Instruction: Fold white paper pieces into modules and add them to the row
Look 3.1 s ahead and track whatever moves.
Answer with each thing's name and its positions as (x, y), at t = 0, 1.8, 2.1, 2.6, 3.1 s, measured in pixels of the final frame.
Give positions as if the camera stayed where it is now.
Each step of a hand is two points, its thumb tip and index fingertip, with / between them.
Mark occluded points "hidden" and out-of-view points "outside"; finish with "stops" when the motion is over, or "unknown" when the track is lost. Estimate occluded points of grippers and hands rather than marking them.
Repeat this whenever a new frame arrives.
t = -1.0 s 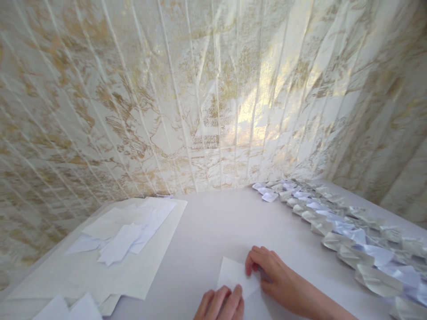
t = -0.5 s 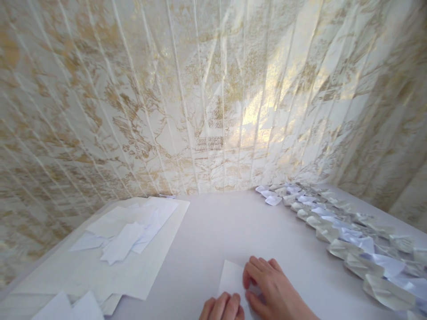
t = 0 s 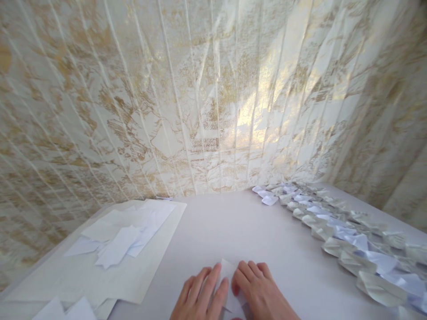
right hand: (231, 318)/(236, 296) (239, 314)/(231, 316) (246, 315)/(231, 304) (241, 311)/(229, 318) (234, 311)/(238, 317)

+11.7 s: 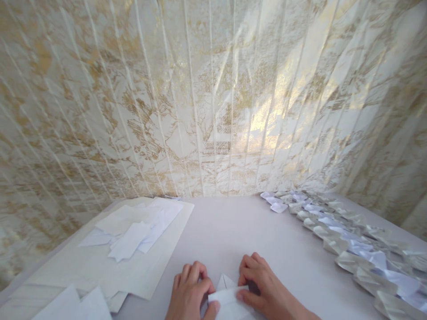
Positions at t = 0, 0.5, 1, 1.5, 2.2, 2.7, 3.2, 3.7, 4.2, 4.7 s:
white folded paper piece: (228, 300) (227, 301) (226, 301) (232, 299) (228, 299) (226, 294) (228, 290) (228, 285) (228, 285) (225, 284)
left hand: (216, 301)/(211, 299) (215, 296)/(211, 303) (215, 294)/(213, 298) (215, 291)/(218, 283) (226, 312)/(219, 290) (218, 285)/(215, 290) unknown
right hand: (238, 294)/(241, 295) (239, 291)/(241, 292) (231, 295)/(229, 284) (261, 292)/(245, 280) (242, 301)/(230, 282) (233, 307)/(235, 296) (240, 301)/(240, 302) (240, 281)/(243, 287) (241, 280)/(241, 285) (230, 296)/(221, 295)

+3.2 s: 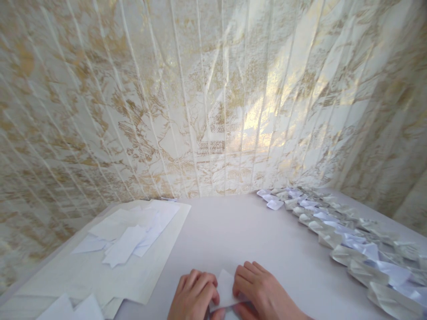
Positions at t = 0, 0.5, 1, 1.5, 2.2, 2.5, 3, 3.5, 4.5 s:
white folded paper piece: (225, 290) (226, 285) (225, 285) (222, 284) (221, 286) (223, 284) (227, 285) (221, 284) (227, 268)
right hand: (238, 300)/(238, 302) (238, 281)/(241, 286) (238, 279)/(238, 284) (227, 297)/(218, 296) (229, 305)/(222, 304) (229, 302)/(220, 304) (259, 285)/(255, 304) (230, 296)/(225, 290) (232, 275)/(227, 263)

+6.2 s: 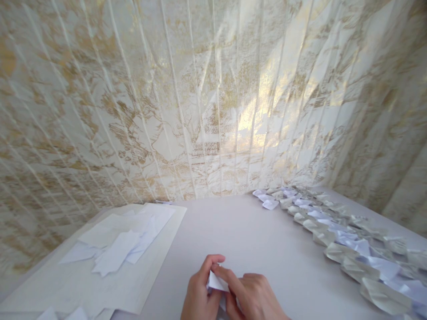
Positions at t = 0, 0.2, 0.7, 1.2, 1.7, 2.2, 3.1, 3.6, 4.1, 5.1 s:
white folded paper piece: (218, 281) (218, 283) (230, 272) (224, 285) (227, 284) (228, 287) (232, 271) (232, 271) (231, 270) (234, 277)
left hand: (215, 294)/(223, 264) (217, 291)/(223, 269) (224, 281)/(227, 259) (218, 265)/(212, 286) (226, 277)/(220, 294) (230, 284)/(222, 299) (222, 264)/(223, 282) (225, 267)/(224, 283) (223, 272)/(223, 277) (226, 277)/(223, 284)
right hand: (232, 292)/(212, 271) (231, 292)/(212, 275) (237, 268)/(229, 284) (233, 277)/(223, 276) (233, 272)/(233, 287) (233, 270)/(239, 286) (232, 262)/(236, 273) (228, 279)/(225, 265) (232, 275)/(231, 274) (227, 270)/(226, 263)

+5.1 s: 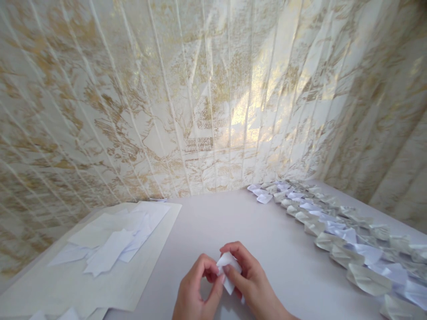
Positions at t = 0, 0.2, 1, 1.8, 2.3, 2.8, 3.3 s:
white folded paper piece: (228, 270) (226, 276) (221, 271) (222, 268) (223, 260) (219, 255) (219, 257)
left hand: (220, 271)/(217, 278) (221, 268)/(214, 268) (214, 262)/(213, 279) (220, 266)/(213, 281) (214, 258)/(218, 269) (211, 261)/(214, 253) (214, 267)/(215, 258)
right hand: (221, 264)/(221, 257) (224, 263)/(221, 272) (224, 262)/(224, 265) (228, 258)/(233, 269) (230, 251)/(230, 261) (228, 262)/(223, 254) (228, 264)/(224, 260)

